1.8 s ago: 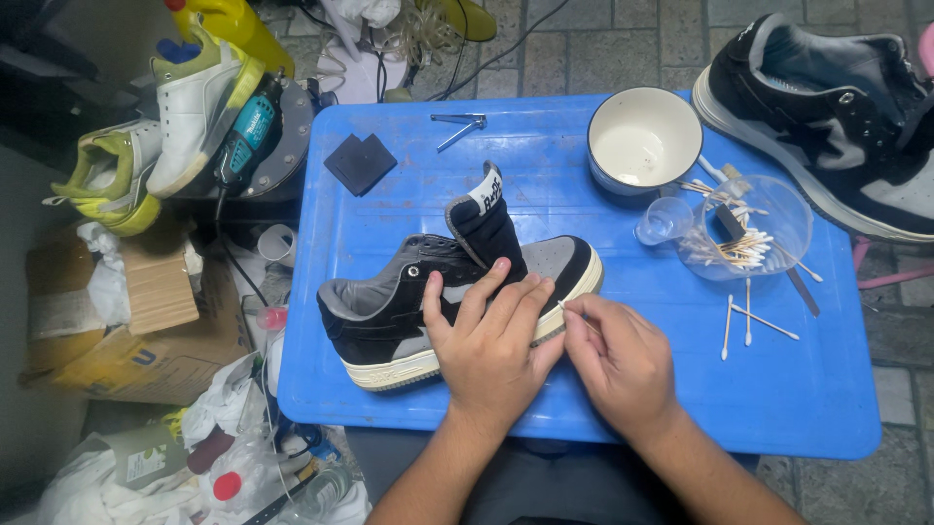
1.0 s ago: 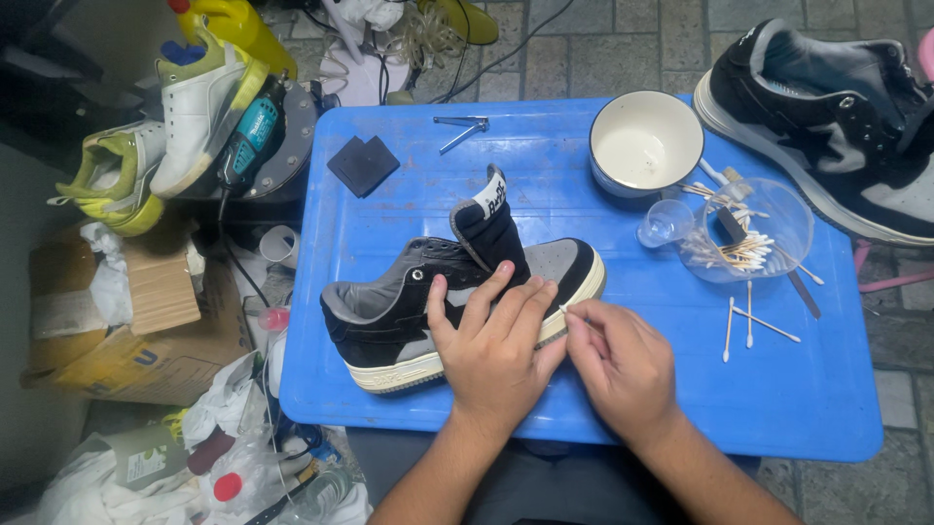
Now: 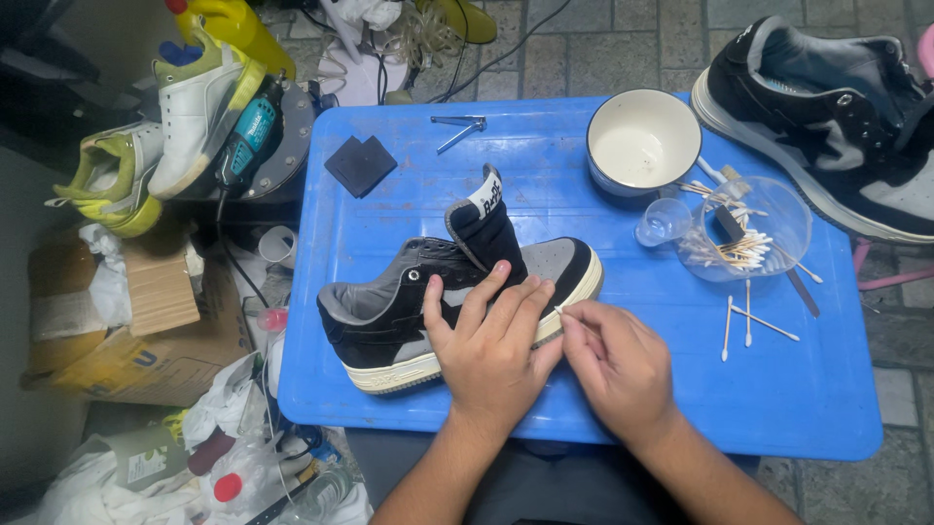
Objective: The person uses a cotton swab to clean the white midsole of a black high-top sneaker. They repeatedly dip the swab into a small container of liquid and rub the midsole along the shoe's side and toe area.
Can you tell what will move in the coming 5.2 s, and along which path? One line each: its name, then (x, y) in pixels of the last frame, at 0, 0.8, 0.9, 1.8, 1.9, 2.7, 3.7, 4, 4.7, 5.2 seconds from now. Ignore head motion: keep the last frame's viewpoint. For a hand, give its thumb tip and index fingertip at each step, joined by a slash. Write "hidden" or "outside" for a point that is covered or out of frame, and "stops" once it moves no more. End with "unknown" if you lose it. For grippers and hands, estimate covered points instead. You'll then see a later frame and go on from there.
wooden cotton swab: (568, 316) (564, 325) (575, 302) (623, 300) (620, 302) (759, 210) (766, 303) stops
thin dark metal nail file: (803, 292) (803, 292) (803, 292) (803, 292) (803, 292) hidden (809, 278) (797, 287) (785, 308) (587, 303)
left hand: (568, 323)/(546, 284) (563, 322)/(544, 281) (566, 321)/(542, 282) (543, 348)/(526, 285) (528, 350)/(517, 293) (522, 351)/(519, 297) (531, 349)/(523, 298) (529, 347)/(524, 289) (539, 342)/(535, 283) (546, 339)/(532, 288)
right hand: (567, 318)/(575, 307) (566, 320)/(574, 309) (572, 313)/(579, 301) (628, 307)/(625, 294) (627, 310)/(620, 297) (761, 218)/(780, 199) (818, 296)/(835, 290) (809, 299)/(824, 305) (781, 341)/(814, 349) (603, 322)/(604, 308)

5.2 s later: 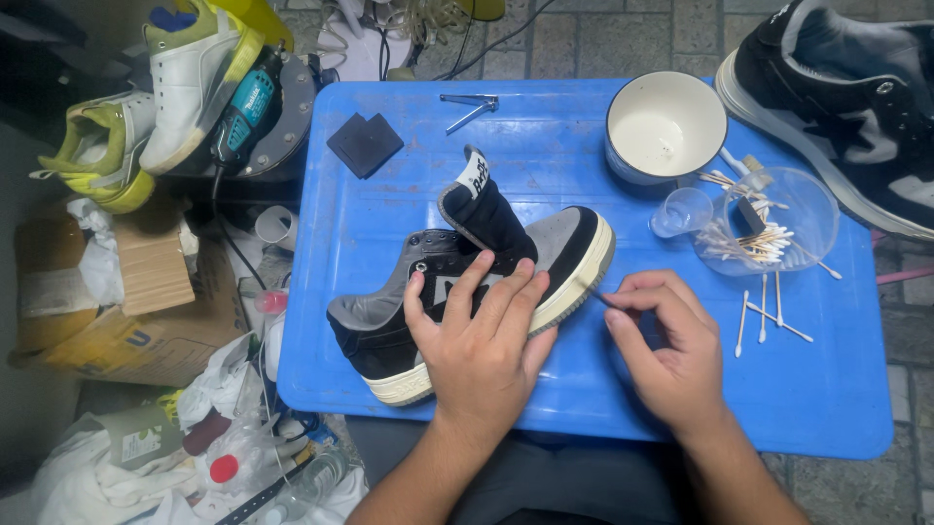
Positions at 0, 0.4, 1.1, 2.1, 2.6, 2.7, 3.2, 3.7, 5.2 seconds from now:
thin dark metal nail file: (595, 293) (581, 299) (573, 298) (570, 297) (579, 291) (571, 297) (584, 283) (569, 294) (570, 288)
right hand: (611, 313)/(613, 299) (593, 315)/(600, 301) (582, 313)/(587, 296) (584, 314)/(591, 298) (589, 307)/(596, 291) (584, 311)/(591, 298) (598, 299)/(597, 282) (577, 298)/(584, 288) (578, 298)/(583, 287)

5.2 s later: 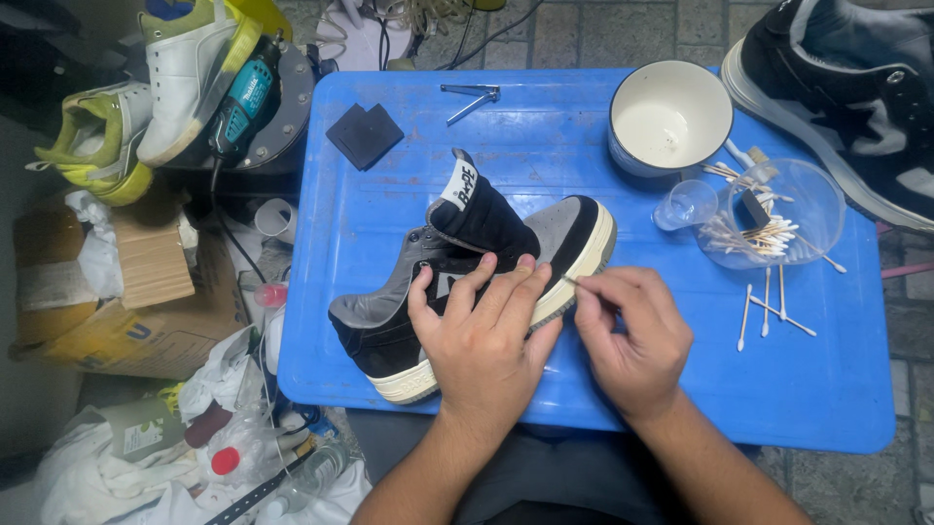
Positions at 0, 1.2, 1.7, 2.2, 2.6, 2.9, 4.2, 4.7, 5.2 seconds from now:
thin dark metal nail file: (574, 281) (557, 300) (586, 272) (566, 289) (585, 272) (576, 277) (562, 293) (554, 297) (570, 284)
right hand: (581, 292)/(587, 281) (568, 306)/(574, 292) (593, 282)/(599, 270) (578, 301)/(584, 287) (595, 286)/(600, 270) (580, 294)/(587, 277) (577, 301)/(580, 287) (569, 304)/(576, 290) (579, 299)/(584, 282)

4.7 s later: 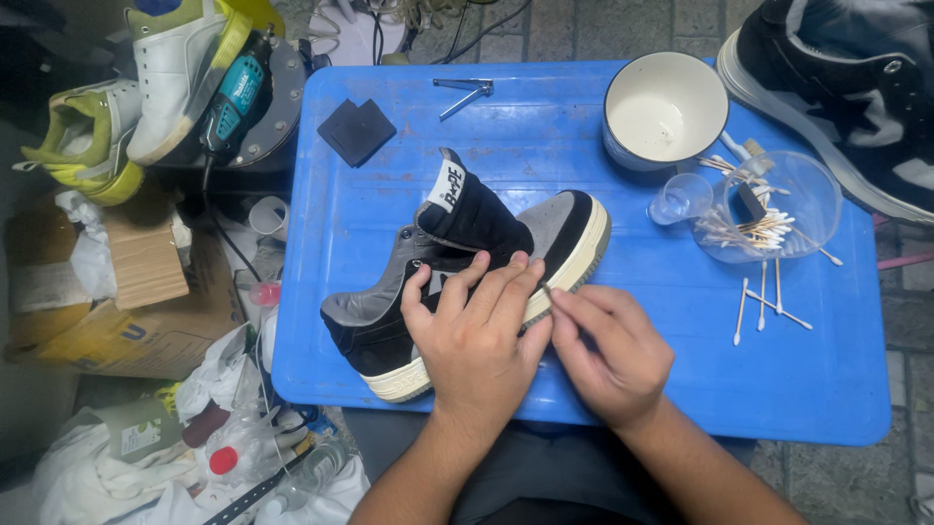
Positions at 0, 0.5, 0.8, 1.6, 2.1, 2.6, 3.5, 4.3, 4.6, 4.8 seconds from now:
thin dark metal nail file: (550, 293) (566, 280) (564, 282) (839, 243) (847, 246) stops
wooden cotton swab: (741, 311) (741, 311) (741, 311) (741, 311) (730, 309) (781, 230) (696, 178) (760, 207) (647, 275) (608, 277)
left hand: (550, 307)/(536, 262) (551, 310)/(535, 262) (552, 314)/(536, 264) (550, 312)/(554, 277) (554, 306)/(553, 269) (548, 305)/(531, 292) (551, 308)/(537, 276) (547, 310)/(534, 262) (542, 319)/(538, 250) (539, 314)/(532, 252)
right hand: (565, 300)/(572, 286) (575, 295)/(580, 277) (572, 294)/(576, 277) (826, 269)/(847, 257) (737, 335)/(747, 329) (756, 292)/(793, 235) (707, 197)/(707, 177) (763, 219)/(786, 220) (655, 283)/(683, 294) (621, 285)/(635, 262)

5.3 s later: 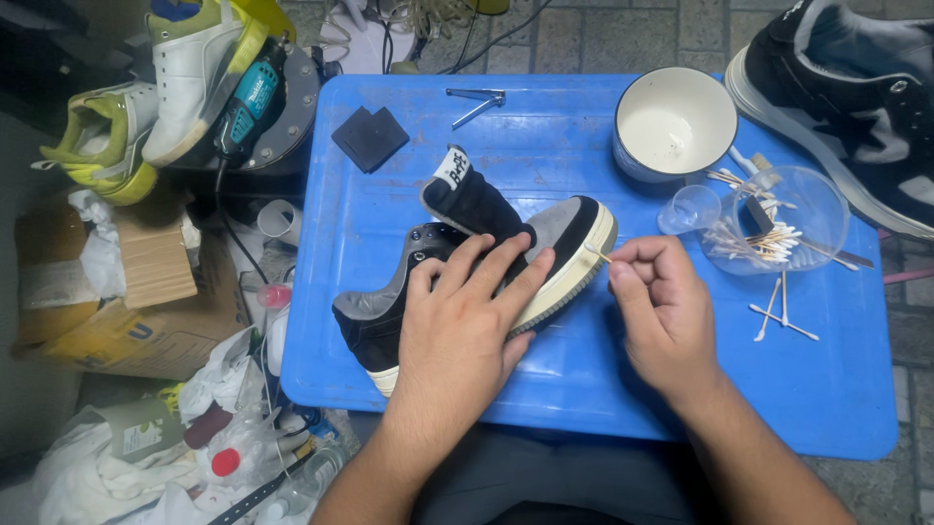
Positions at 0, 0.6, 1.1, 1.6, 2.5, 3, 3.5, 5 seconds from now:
wooden cotton swab: (606, 260) (599, 265) (589, 260) (589, 263) (553, 289) (552, 289) (553, 289) (568, 265)
left hand: (525, 340)/(545, 251) (522, 341)/(534, 252) stops
right hand: (619, 270)/(617, 262) (612, 281)/(612, 268) (602, 277)/(600, 261) (593, 278)/(594, 262) (576, 297)/(573, 279) (573, 293)/(570, 276) (574, 296)/(571, 278) (578, 279)/(572, 261)

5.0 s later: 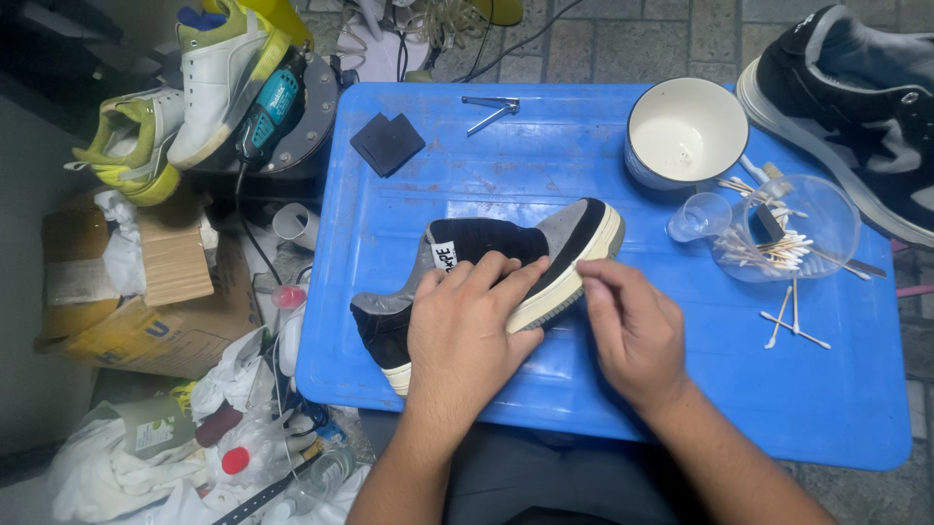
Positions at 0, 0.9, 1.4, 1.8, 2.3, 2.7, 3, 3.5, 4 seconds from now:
wooden cotton swab: (581, 268) (569, 278) (562, 287) (576, 273) (570, 279) (583, 265) stops

